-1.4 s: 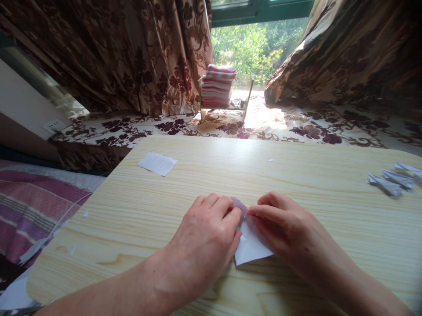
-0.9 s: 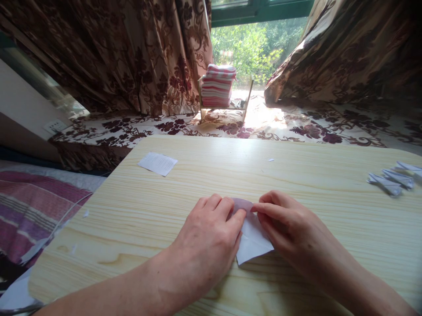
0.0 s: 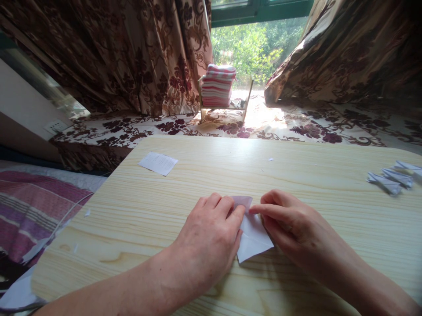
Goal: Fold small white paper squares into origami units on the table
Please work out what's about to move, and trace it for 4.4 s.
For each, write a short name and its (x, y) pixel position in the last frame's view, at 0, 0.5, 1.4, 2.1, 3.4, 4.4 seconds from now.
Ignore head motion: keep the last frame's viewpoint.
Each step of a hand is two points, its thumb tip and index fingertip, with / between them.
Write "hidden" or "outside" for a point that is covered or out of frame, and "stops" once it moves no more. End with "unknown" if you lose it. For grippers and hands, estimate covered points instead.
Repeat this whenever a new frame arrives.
left hand: (240, 227)/(243, 219) (237, 228)/(243, 221) (239, 228)/(243, 219) (240, 229)/(242, 216) (241, 229)/(241, 216) (233, 205)/(236, 194)
right hand: (266, 217)/(247, 217) (264, 215)/(247, 217) (252, 205)/(244, 207) (253, 203)/(245, 199) (253, 208)/(248, 211) (259, 206)/(260, 212)

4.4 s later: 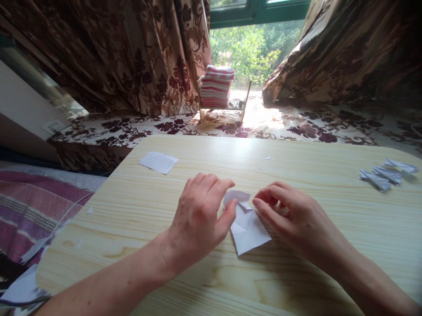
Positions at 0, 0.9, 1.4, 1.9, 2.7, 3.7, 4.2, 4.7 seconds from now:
small white paper square: (245, 223) (248, 215) (253, 215) (255, 206) (251, 202) (251, 213) (248, 209) (244, 199)
left hand: (233, 201)/(235, 190) (247, 203)/(247, 208) (246, 202)/(246, 208) (245, 204)/(247, 207) (248, 200)/(258, 203) (246, 197)/(245, 217) (247, 196)/(250, 194) (239, 192)/(248, 197)
right hand: (257, 201)/(258, 207) (256, 199)/(250, 204) (261, 192)/(253, 197) (271, 184)/(262, 190) (260, 194)/(250, 197) (256, 202)/(242, 198) (259, 199)/(242, 194) (259, 209)/(263, 179)

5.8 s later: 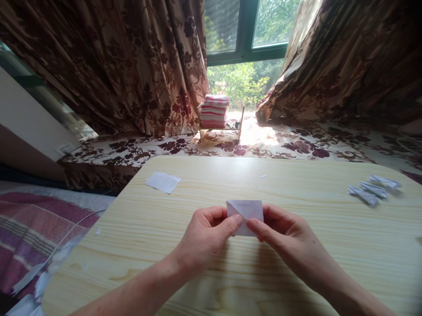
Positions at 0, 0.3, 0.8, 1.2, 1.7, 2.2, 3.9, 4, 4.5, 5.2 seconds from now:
small white paper square: (245, 216) (246, 221) (249, 222) (244, 224) (245, 219) (246, 229) (247, 249) (251, 249) (243, 249) (239, 224)
left hand: (247, 218)/(255, 222) (246, 222)/(258, 225) (247, 223)/(250, 229) (241, 222)/(251, 232) (238, 214)/(247, 222) (245, 223)/(246, 237) (253, 238)/(232, 249) (249, 235)/(231, 249) (238, 235)/(230, 251) (230, 212)/(224, 229)
right hand: (246, 222)/(239, 218) (250, 217)/(243, 222) (251, 225)/(247, 219) (258, 226)/(245, 227) (260, 212)/(249, 216) (247, 221)/(247, 233) (256, 246)/(263, 254) (255, 244)/(266, 253) (248, 237)/(270, 258) (260, 228)/(257, 219)

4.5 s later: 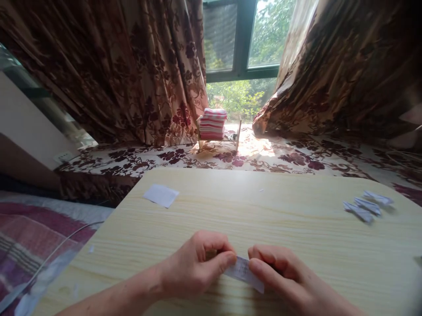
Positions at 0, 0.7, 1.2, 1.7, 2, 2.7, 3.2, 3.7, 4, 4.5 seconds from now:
small white paper square: (243, 272) (238, 244) (239, 243) (240, 241) (239, 241) (243, 245) (251, 233) (246, 237) (258, 236) (248, 248)
left hand: (238, 257)/(230, 274) (230, 232)/(223, 249) (234, 231)/(226, 252) (248, 260)/(243, 246) (247, 257)/(241, 246) (244, 252)/(241, 248) (245, 260)/(256, 268) (241, 243)/(233, 263) (246, 254)/(251, 265) (240, 241)/(248, 245)
right hand: (248, 259)/(271, 282) (259, 249)/(256, 239) (255, 254)/(250, 250) (253, 253)/(252, 249) (254, 250)/(253, 250) (253, 248)/(249, 254) (262, 234)/(259, 236) (267, 230)/(263, 230) (279, 221)/(276, 219) (264, 236)/(260, 230)

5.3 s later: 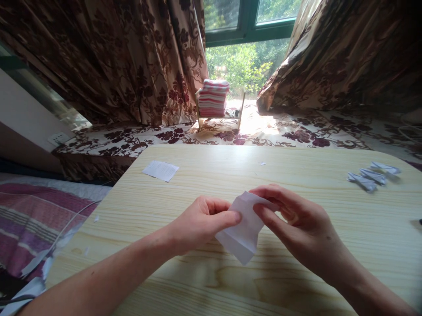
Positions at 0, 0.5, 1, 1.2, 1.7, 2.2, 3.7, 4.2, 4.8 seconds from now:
small white paper square: (245, 226) (236, 162) (270, 180) (268, 181) (259, 191) (262, 214) (256, 206) (261, 211) (258, 203)
left hand: (245, 217)/(249, 228) (236, 161)/(243, 167) (252, 160)/(254, 160) (253, 162)/(249, 161) (253, 175)/(246, 180) (261, 211)/(266, 220) (253, 193)/(262, 211) (253, 193)/(263, 204) (253, 191)/(262, 202)
right hand: (256, 208)/(251, 199) (275, 185)/(265, 179) (284, 187)/(277, 205) (283, 188)/(274, 205) (272, 192)/(267, 198) (267, 198)/(263, 184) (273, 183)/(261, 191) (269, 190)/(265, 205) (271, 191)/(264, 205)

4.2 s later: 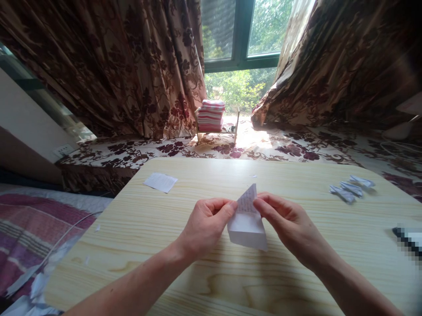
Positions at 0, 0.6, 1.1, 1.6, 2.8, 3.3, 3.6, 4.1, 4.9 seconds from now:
small white paper square: (247, 219) (245, 213) (253, 225) (251, 225) (246, 226) (245, 223) (236, 204) (237, 205) (239, 201)
left hand: (239, 204)/(249, 214) (240, 202)/(248, 212) (248, 215)/(252, 234) (243, 207)/(245, 225) (242, 207)/(244, 214) (245, 212)/(245, 226) (234, 197)/(234, 206) (233, 195)/(235, 202) (240, 203)/(245, 209)
right hand: (252, 201)/(251, 215) (254, 202)/(250, 215) (246, 205)/(246, 215) (251, 200)/(250, 201) (247, 210)/(248, 222) (246, 211)/(247, 223) (260, 203)/(255, 186) (250, 218)/(234, 211) (250, 206)/(250, 210)

